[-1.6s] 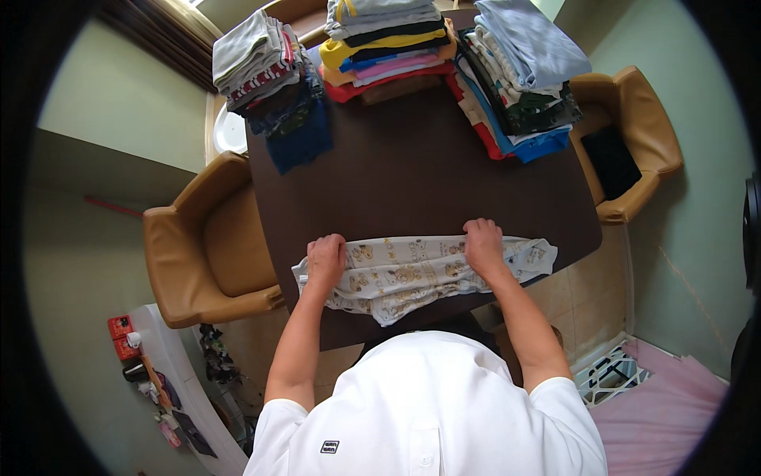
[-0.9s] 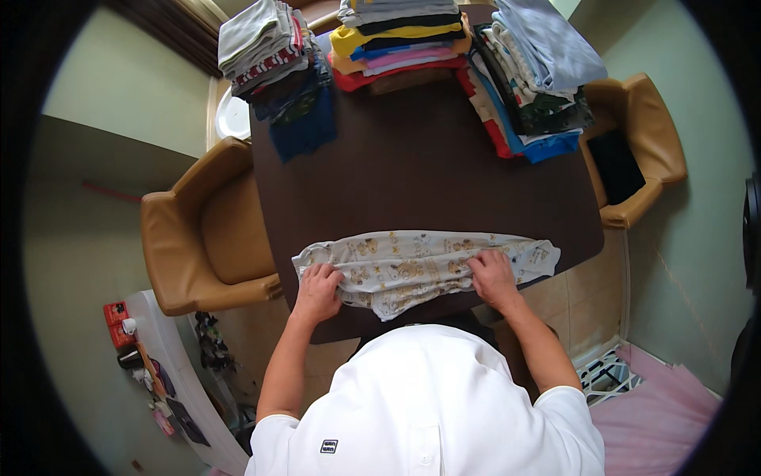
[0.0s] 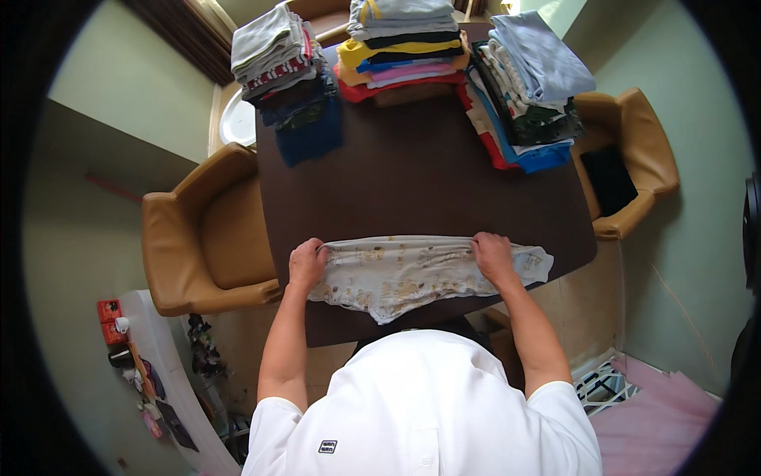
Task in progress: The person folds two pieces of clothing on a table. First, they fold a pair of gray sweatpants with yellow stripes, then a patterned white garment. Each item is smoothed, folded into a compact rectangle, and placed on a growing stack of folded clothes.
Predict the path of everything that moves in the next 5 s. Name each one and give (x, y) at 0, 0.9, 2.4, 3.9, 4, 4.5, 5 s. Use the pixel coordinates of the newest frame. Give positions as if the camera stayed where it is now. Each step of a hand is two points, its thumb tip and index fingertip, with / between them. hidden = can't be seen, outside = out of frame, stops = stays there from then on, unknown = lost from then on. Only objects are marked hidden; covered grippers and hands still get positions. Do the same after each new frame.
white patterned pants: (414, 271) (434, 266) (425, 265) (404, 269) (403, 269) (400, 266) (396, 268)
left hand: (326, 248)/(321, 247) (354, 277)/(345, 261) (382, 320)/(381, 305) (389, 291)/(383, 273) (394, 279)/(384, 254) (340, 251)/(315, 233) (290, 257)/(285, 252)
right hand: (473, 244)/(476, 243) (537, 259)/(550, 258) (490, 278)/(491, 273) (420, 278)/(413, 254) (418, 278)/(411, 250) (444, 269)/(447, 238) (449, 264)/(456, 232)

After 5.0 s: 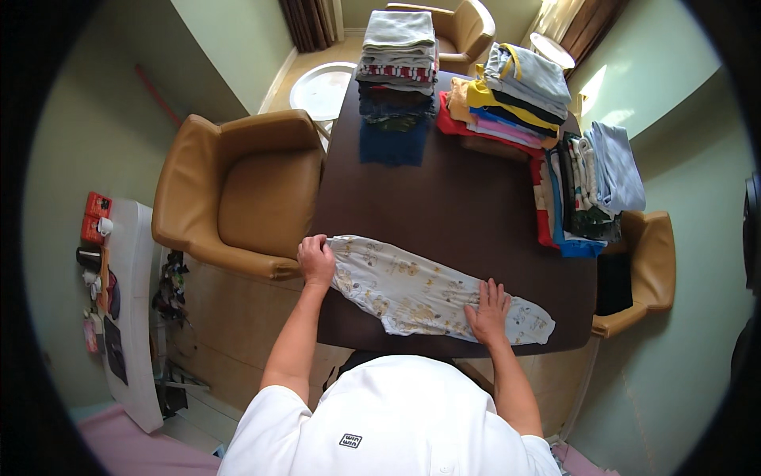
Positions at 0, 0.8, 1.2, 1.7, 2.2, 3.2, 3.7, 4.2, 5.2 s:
white patterned pants: (422, 295) (421, 291) (421, 291) (422, 293) (415, 291) (432, 297) (439, 296) (428, 296) (435, 296)
left hand: (325, 245)/(321, 238) (323, 275)/(320, 273) (335, 255)/(332, 244) (331, 256)/(328, 249) (326, 249)/(324, 245) (310, 243)/(308, 235) (307, 240)/(307, 233) (310, 242)/(308, 239) (342, 243)/(338, 241)

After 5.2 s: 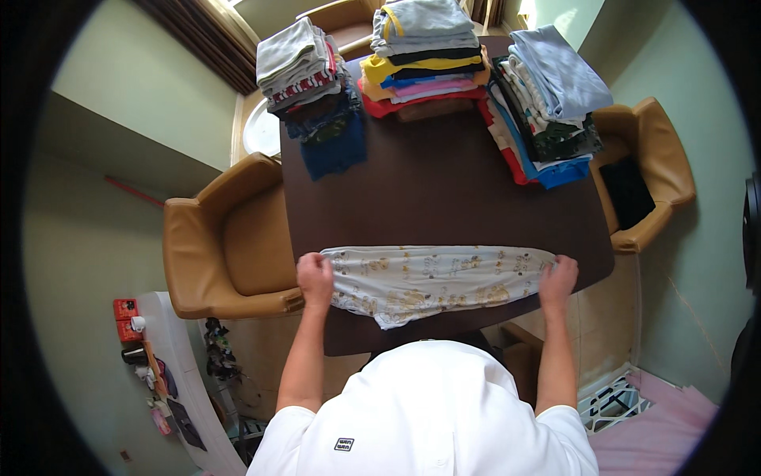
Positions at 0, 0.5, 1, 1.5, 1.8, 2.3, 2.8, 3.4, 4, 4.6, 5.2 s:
left hand: (326, 260)/(321, 259) (411, 287)/(400, 255) (385, 261)/(372, 232) (383, 256)/(367, 227) (396, 291)/(389, 269) (379, 322)/(379, 317) (364, 298)/(359, 289) (351, 278)/(330, 255) (350, 268)/(319, 245) unknown
right hand: (549, 266)/(555, 261) (436, 290)/(434, 263) (458, 268)/(469, 237) (452, 339)/(442, 314) (469, 329)/(470, 303) (479, 317)/(479, 294) (479, 316)/(480, 293) (476, 316)/(477, 293) (531, 284)/(542, 276) (538, 273)/(543, 275) (539, 270)/(548, 265)

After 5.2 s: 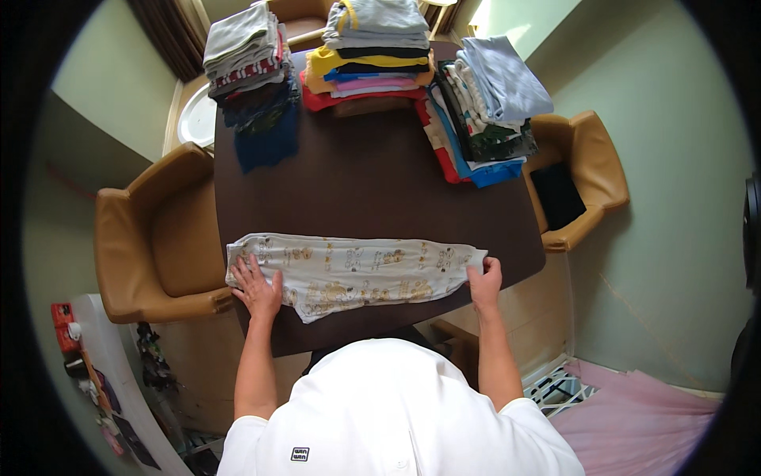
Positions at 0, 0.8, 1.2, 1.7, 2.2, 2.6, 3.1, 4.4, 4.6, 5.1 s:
white patterned pants: (357, 273) (336, 270) (335, 268) (322, 268) (325, 268) (318, 269) (316, 268) (316, 269) (319, 271) (336, 272)
right hand: (470, 266)/(478, 261) (391, 274)/(399, 269) (404, 270)/(411, 269) (397, 262)/(404, 263) (350, 276)/(360, 276) (348, 273)/(355, 274) (334, 283)/(336, 272) (326, 272)/(331, 265) (396, 267)/(395, 265) (457, 268)/(458, 264)

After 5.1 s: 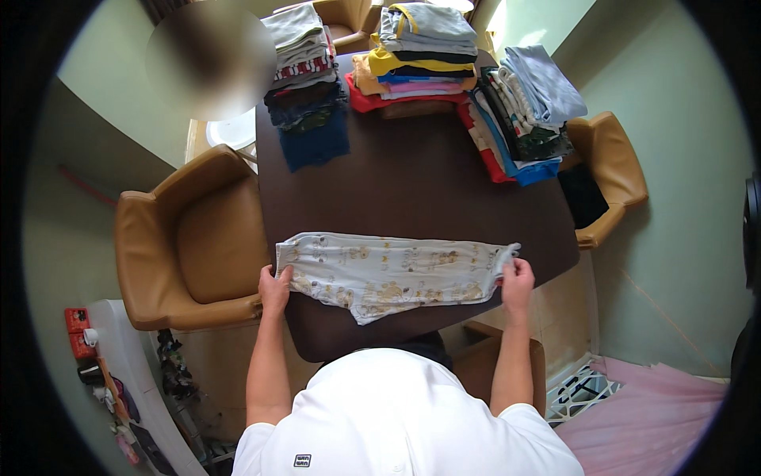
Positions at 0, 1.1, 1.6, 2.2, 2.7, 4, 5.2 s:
white patterned pants: (390, 273) (372, 272) (372, 272) (387, 270) (387, 272) (388, 271) (411, 275)
left hand: (289, 267)/(270, 266) (291, 267)/(274, 265) (289, 268)/(281, 269) (365, 286)/(351, 262) (366, 283)/(355, 268) stops
right hand: (506, 264)/(506, 261) (393, 283)/(399, 278) (392, 281)/(399, 277) (390, 281)/(397, 277) (387, 282)/(395, 278) (382, 285)/(388, 277) (490, 273)/(495, 269)

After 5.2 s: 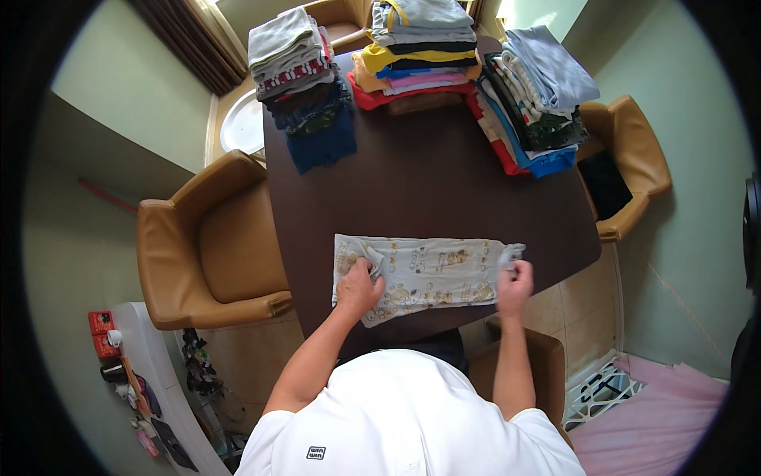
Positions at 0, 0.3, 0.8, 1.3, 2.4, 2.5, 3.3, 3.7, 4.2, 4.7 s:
white patterned pants: (422, 274) (405, 273) (406, 274) (407, 273) (409, 273) (409, 275) (411, 271) (414, 273) (412, 275) (420, 273)
left hand: (380, 277)/(367, 267) (381, 277)/(367, 266) (381, 276)/(369, 266) (380, 275)/(370, 266) (392, 282)/(379, 269) (397, 287)/(383, 272) (427, 283)/(424, 273) (401, 284)/(396, 273) (375, 277)/(370, 266) (412, 279)/(403, 268)
right hand: (505, 270)/(510, 266) (420, 283)/(422, 277) (426, 287)/(428, 278) (423, 287)/(429, 275) (425, 290)/(428, 274) (452, 279)/(459, 265) (480, 272)/(486, 273) (475, 273)/(487, 271) stops

